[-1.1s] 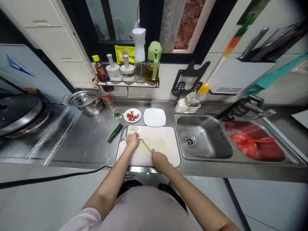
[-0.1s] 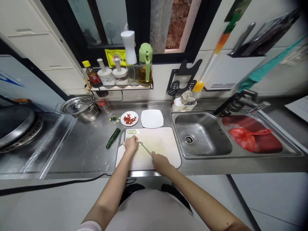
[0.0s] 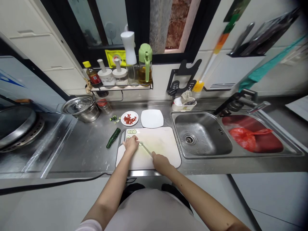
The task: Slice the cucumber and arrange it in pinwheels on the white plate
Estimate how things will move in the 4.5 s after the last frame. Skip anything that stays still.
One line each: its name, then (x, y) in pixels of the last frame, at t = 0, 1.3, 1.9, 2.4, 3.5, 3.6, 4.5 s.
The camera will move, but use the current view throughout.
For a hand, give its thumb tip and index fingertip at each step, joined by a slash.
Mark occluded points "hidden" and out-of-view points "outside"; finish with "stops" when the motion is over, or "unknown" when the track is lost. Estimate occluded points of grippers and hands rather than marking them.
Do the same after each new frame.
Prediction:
kitchen knife with black handle: (149, 153) (161, 148) stops
cucumber slice: (141, 144) (141, 144) (140, 149) (127, 146) hidden hidden hidden
left hand: (138, 141)/(137, 140) (140, 144)/(140, 142) (138, 149)/(139, 147) (125, 148)/(126, 146) (132, 135)/(132, 132) (134, 133)/(133, 130) (133, 134)/(135, 132)
right hand: (155, 159)/(153, 157) (166, 154)/(165, 152) stops

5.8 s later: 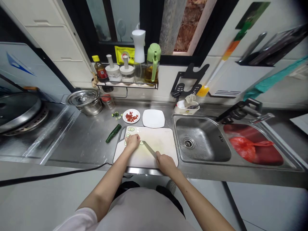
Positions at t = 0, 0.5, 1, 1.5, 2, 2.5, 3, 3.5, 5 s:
kitchen knife with black handle: (153, 152) (152, 153) (152, 152) (151, 151) (151, 152) (151, 153) (150, 151) (151, 153) (159, 149)
right hand: (158, 157)/(157, 157) (159, 160)/(157, 158) (159, 160)/(156, 158) (157, 157)/(155, 155) (158, 158)/(155, 156) (159, 160)/(156, 157) (158, 158)/(154, 155) (159, 160)/(156, 158) (163, 155)/(162, 151)

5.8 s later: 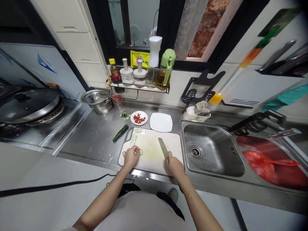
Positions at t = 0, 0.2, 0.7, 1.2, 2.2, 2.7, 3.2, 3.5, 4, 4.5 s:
kitchen knife with black handle: (165, 151) (165, 151) (165, 152) (165, 151) (164, 151) (164, 152) (157, 156) (156, 156) stops
cucumber slice: (141, 152) (135, 147) (132, 146) hidden hidden hidden hidden hidden hidden hidden
cucumber slice: (139, 131) (139, 131) (139, 131) (139, 131) (145, 138) (147, 145) stops
left hand: (138, 151)/(139, 150) (132, 147)/(134, 146) (129, 146)/(130, 146) (137, 136)/(136, 132) (142, 137)/(143, 136) (143, 143)/(145, 142) stops
right hand: (169, 159)/(168, 156) (169, 159)/(168, 156) (169, 159)/(168, 157) (168, 158)/(168, 156) (169, 159)/(168, 157) (169, 159)/(168, 156) (163, 164)/(161, 162) (163, 164)/(160, 162) (162, 166)/(158, 162) (161, 163)/(158, 160)

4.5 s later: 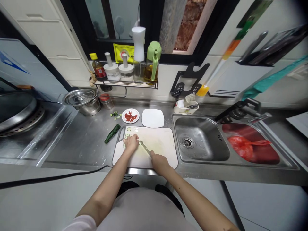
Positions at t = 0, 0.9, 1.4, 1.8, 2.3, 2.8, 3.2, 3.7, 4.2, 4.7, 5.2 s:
kitchen knife with black handle: (148, 151) (150, 154) (148, 152) (148, 152) (150, 155) (154, 153) (158, 147) stops
cucumber slice: (141, 143) (141, 143) (141, 142) (141, 143) (141, 143) (141, 143) (141, 142) (142, 146) (126, 146) (125, 142) hidden
left hand: (138, 140)/(138, 139) (137, 140)/(138, 139) (138, 140)/(138, 139) (138, 140)/(138, 139) (137, 140)/(138, 139) (141, 142)/(139, 140) (141, 143)/(140, 141) (140, 146)/(141, 145) (124, 147)/(125, 147) (125, 143)/(126, 141) (129, 129)/(128, 128)
right hand: (155, 159)/(152, 156) (158, 162)/(154, 158) (155, 159)/(152, 156) (155, 159)/(151, 155) (159, 164)/(155, 159) (159, 159)/(158, 156) (163, 154)/(161, 150) stops

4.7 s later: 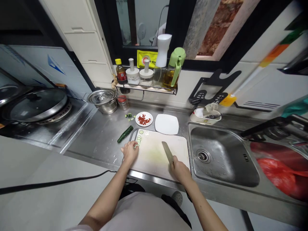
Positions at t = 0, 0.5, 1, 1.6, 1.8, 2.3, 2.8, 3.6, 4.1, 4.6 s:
kitchen knife with black handle: (169, 155) (169, 155) (168, 155) (168, 157) (165, 159) (163, 161) (163, 161) (161, 159) (160, 158) (162, 160)
cucumber slice: (141, 132) (141, 132) (147, 136) (152, 148) stops
left hand: (136, 146)/(137, 144) (142, 132)/(140, 131) (144, 136)/(145, 135) (148, 145)/(150, 144) stops
right hand: (173, 163)/(172, 161) (173, 164)/(172, 160) (174, 164)/(172, 161) (174, 165)/(172, 162) (171, 167)/(169, 164) (170, 170)/(168, 167) (171, 171)/(168, 167) (170, 168)/(166, 164) (169, 165)/(165, 162) (172, 170)/(167, 166)

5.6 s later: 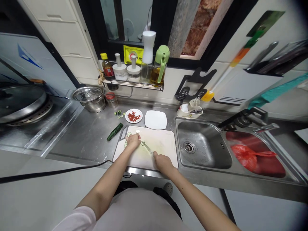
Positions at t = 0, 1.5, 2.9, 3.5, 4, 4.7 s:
kitchen knife with black handle: (151, 151) (152, 153) (154, 155) (153, 154) (162, 154) (172, 154)
cucumber slice: (142, 143) (144, 144) (125, 149) (127, 149) (130, 144) (130, 144)
left hand: (140, 140)/(140, 139) (142, 143)/(141, 141) (123, 149)/(125, 148) (123, 149)/(125, 148) (127, 146)/(128, 145) (142, 134)/(143, 132)
right hand: (159, 159)/(155, 155) (160, 161)/(157, 158) stops

